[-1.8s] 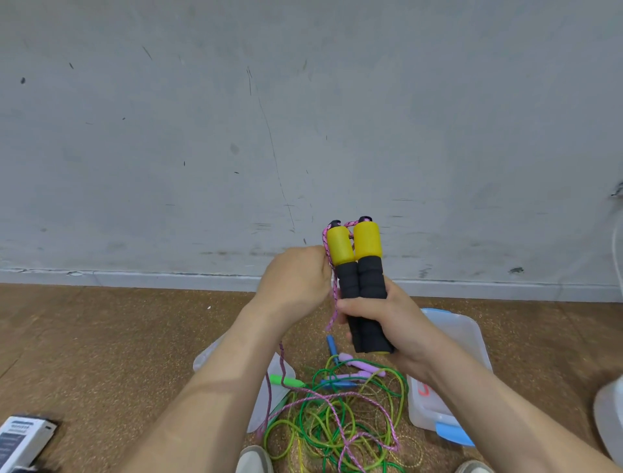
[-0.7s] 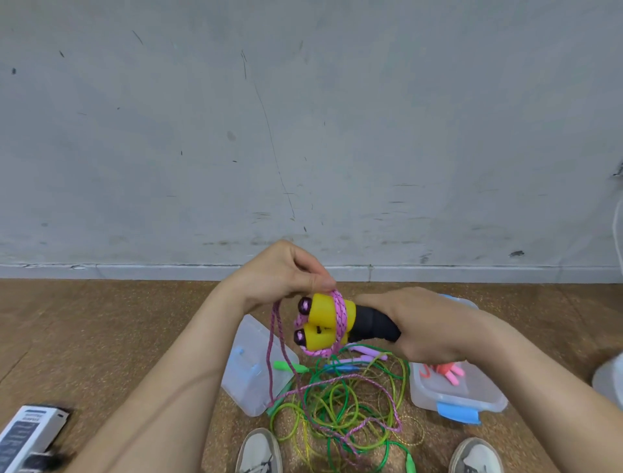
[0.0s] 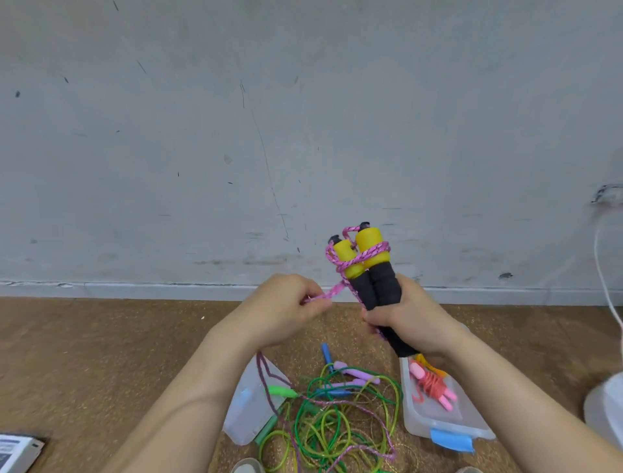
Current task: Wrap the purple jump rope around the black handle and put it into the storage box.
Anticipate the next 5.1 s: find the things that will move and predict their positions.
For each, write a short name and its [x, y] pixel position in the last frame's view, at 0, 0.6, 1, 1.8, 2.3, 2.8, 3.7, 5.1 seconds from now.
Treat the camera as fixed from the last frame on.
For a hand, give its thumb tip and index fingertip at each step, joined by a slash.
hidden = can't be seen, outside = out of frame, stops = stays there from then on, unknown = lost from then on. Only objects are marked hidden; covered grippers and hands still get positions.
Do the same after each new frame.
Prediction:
purple jump rope with black and yellow handles: [371, 278] [345, 366] [328, 355] [365, 281] [339, 336] [321, 370] [359, 286] [317, 289]
left hand: [332, 299]/[316, 314] [342, 340]/[338, 330] [326, 324]/[324, 328] [334, 294]/[333, 296] [345, 328]/[333, 321] [336, 343]/[331, 341] [336, 297]/[329, 297] [301, 315]/[298, 321]
right hand: [369, 317]/[371, 306] [386, 367]/[367, 358] [354, 354]/[319, 332] [354, 318]/[353, 294] [357, 352]/[349, 332] [359, 367]/[350, 369] [351, 317]/[348, 296] [322, 327]/[321, 301]

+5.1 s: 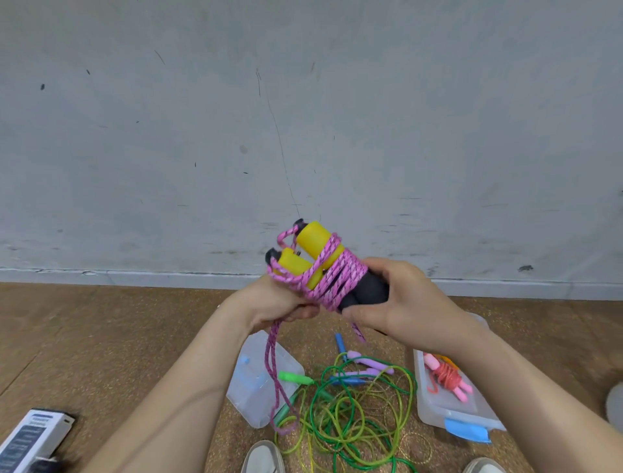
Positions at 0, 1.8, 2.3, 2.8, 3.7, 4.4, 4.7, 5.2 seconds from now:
purple jump rope with black and yellow handles: [336, 276] [338, 298] [367, 272] [343, 328] [347, 328] [365, 320] [371, 320] [374, 322]
left hand: [320, 302]/[318, 307] [283, 286]/[297, 302] [329, 283]/[323, 285] [345, 318]/[341, 300] [343, 287]/[329, 280] [332, 293]/[341, 263] [337, 277]/[339, 272] [334, 280]/[331, 273]
right hand: [342, 313]/[341, 288] [333, 308]/[346, 326] [357, 282]/[382, 266] [348, 338]/[340, 295] [324, 295]/[327, 301] [339, 296]/[351, 292] [346, 295]/[359, 295] [349, 297]/[363, 291]

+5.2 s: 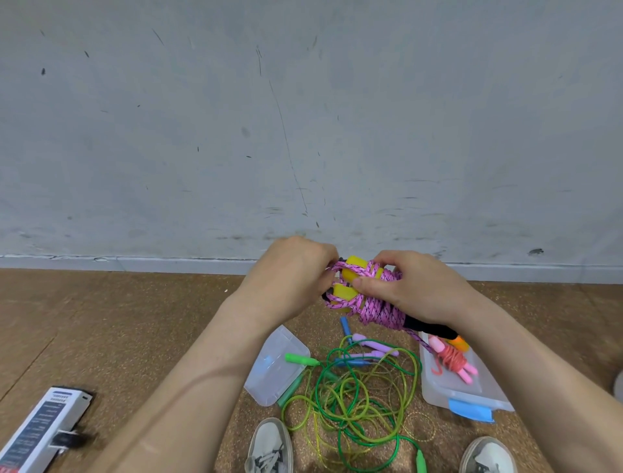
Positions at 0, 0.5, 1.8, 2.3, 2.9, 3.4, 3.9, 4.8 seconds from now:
purple jump rope with black and yellow handles: [376, 302] [369, 294] [363, 292] [375, 299] [379, 295] [363, 274] [372, 291] [380, 283]
left hand: [336, 261]/[333, 254] [331, 258]/[335, 254] [332, 268]/[347, 258] [360, 258]/[360, 252] [336, 251]/[343, 243] [351, 262]/[340, 244] [341, 260]/[349, 249] [347, 246]/[333, 232]
right hand: [350, 277]/[365, 272] [346, 268]/[363, 276] [342, 271]/[344, 266] [352, 251]/[343, 261] [358, 251]/[351, 255] [351, 260]/[362, 248] [347, 250]/[346, 253] [371, 223]/[356, 255]

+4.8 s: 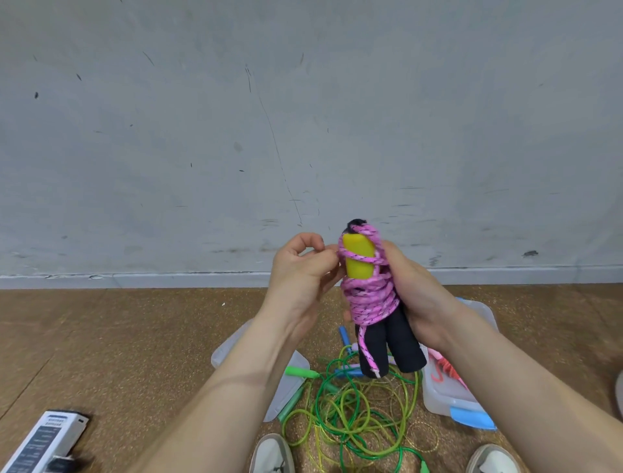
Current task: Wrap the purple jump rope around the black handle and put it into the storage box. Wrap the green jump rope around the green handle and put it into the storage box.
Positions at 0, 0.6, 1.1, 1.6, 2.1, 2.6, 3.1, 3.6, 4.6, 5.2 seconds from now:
purple jump rope with black and yellow handles: [371, 295] [381, 296] [386, 286] [403, 266] [517, 264] [586, 291] [491, 313] [486, 311] [457, 331] [474, 375]
coiled red jump rope with pink handles: [445, 366] [445, 366] [445, 366] [445, 366] [445, 366] [445, 366] [445, 366] [445, 366] [465, 353] [464, 359]
left hand: [338, 259]/[323, 247] [349, 255]/[356, 272] [354, 257]/[362, 265] [407, 270]/[398, 256] [444, 258]/[448, 262] [497, 319]/[491, 312] [455, 362]/[459, 364] [448, 363]/[454, 353] [461, 344]/[483, 350] [447, 345]/[463, 344]
right hand: [360, 237]/[346, 269] [365, 228]/[346, 264] [391, 224]/[348, 250] [391, 242]/[385, 239] [430, 290]/[429, 267] [485, 311]/[486, 297] [478, 367]/[469, 341] [480, 354]/[485, 328] [446, 382]/[459, 387] [463, 382]/[459, 365]

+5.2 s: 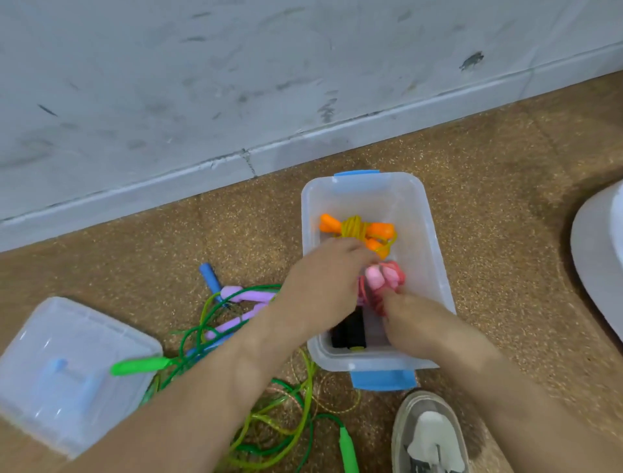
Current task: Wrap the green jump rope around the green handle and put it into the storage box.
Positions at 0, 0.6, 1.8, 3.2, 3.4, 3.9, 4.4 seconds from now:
yellow-green jump rope with lilac handles: [268, 400] [246, 390] hidden hidden hidden hidden hidden
coiled red jump rope with pink handles: [383, 281] [422, 290] stops
left hand: [352, 273]/[379, 260] [260, 327]/[251, 297] unknown
right hand: [384, 312]/[378, 280] [335, 350]/[341, 361] unknown

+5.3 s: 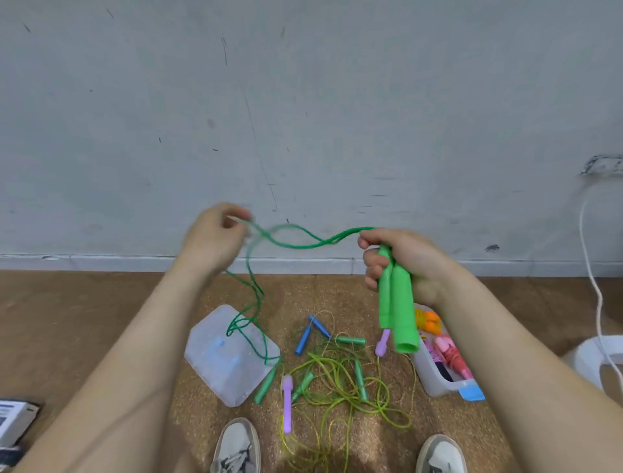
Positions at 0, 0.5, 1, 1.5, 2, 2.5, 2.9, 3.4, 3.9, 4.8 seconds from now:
green jump rope with bright green handles: [397, 297] [331, 278] [322, 280] [320, 259] [321, 264] [307, 261] [295, 249] [358, 234] [327, 315] [350, 237]
left hand: [243, 226]/[253, 220] [333, 259]/[336, 262] [336, 246]/[338, 262] [322, 230]/[322, 246] [313, 212]/[327, 238] [301, 199]/[299, 239] [279, 176]/[307, 218] [329, 242]/[326, 245] [339, 308]/[336, 294] [325, 261]/[327, 256]
right hand: [357, 235]/[365, 246] [335, 242]/[328, 246] [324, 280]/[315, 259] [310, 274]/[296, 272] [302, 275]/[305, 292] [279, 270]/[289, 288] [273, 254]/[275, 278] [338, 258]/[349, 258] [347, 328]/[357, 317] [345, 272]/[358, 270]

